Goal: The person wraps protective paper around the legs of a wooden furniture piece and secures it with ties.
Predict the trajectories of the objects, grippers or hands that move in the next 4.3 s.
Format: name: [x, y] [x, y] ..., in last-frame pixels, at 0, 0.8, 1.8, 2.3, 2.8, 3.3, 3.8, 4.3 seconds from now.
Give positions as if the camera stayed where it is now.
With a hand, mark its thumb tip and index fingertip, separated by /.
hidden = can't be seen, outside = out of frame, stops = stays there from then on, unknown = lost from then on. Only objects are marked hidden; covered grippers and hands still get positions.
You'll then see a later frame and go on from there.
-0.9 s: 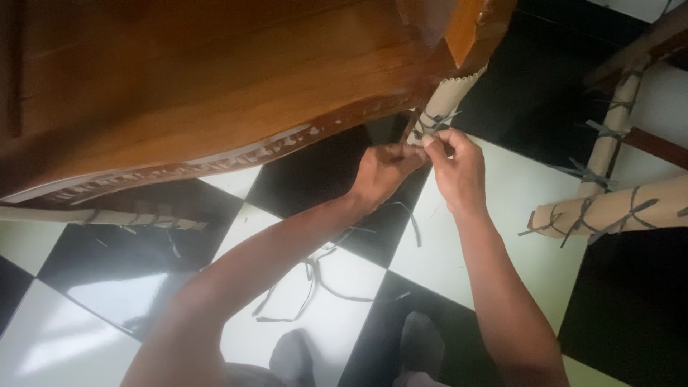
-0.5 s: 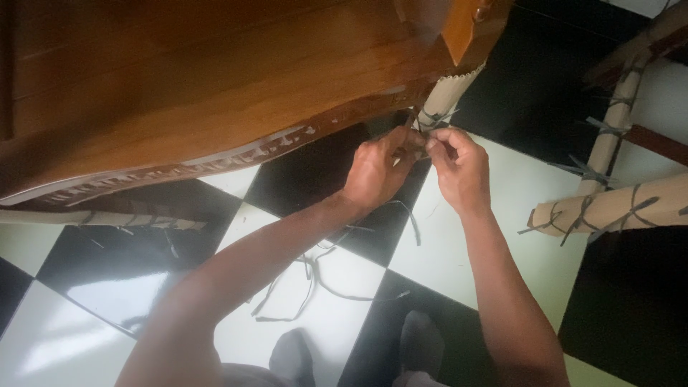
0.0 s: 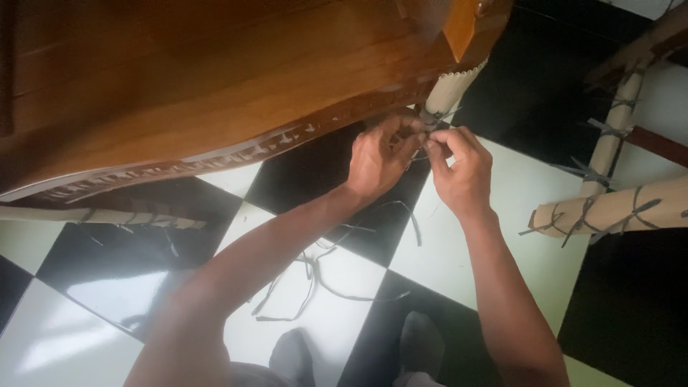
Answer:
left hand: [419, 138]/[417, 124] [416, 135]/[420, 124] [423, 147]/[418, 136] [410, 138]/[414, 133] [403, 126]/[404, 125] [405, 114]/[401, 112] [409, 139]/[410, 131] [421, 145]/[424, 138]
right hand: [430, 143]/[431, 141] [435, 138]/[440, 134] [432, 141]/[433, 140] [436, 141]/[438, 137] [450, 139]/[453, 140] [446, 138]/[438, 136] [446, 147]/[442, 141] [433, 139]/[431, 127]

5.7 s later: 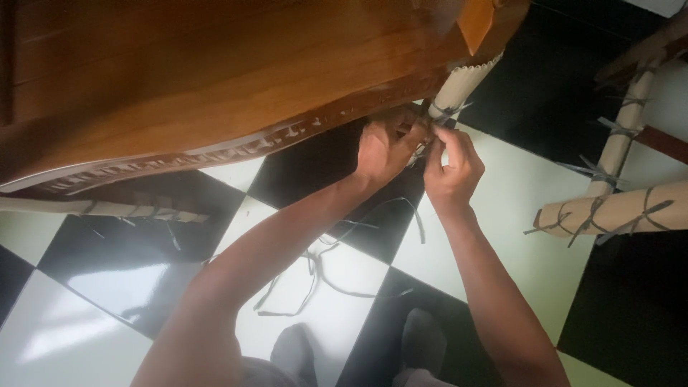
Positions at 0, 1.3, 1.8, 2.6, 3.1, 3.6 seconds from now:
dark grey tie strip: [430, 127] [429, 131] [431, 132] [414, 112] stops
left hand: [422, 125]/[423, 125] [422, 130]/[423, 124] [422, 128]/[422, 113] [411, 141]/[414, 134] unknown
right hand: [437, 136]/[436, 127] [430, 137]/[432, 133] [432, 147]/[445, 147] [403, 190]/[415, 187] [413, 229]/[415, 226] [502, 205]/[507, 207]

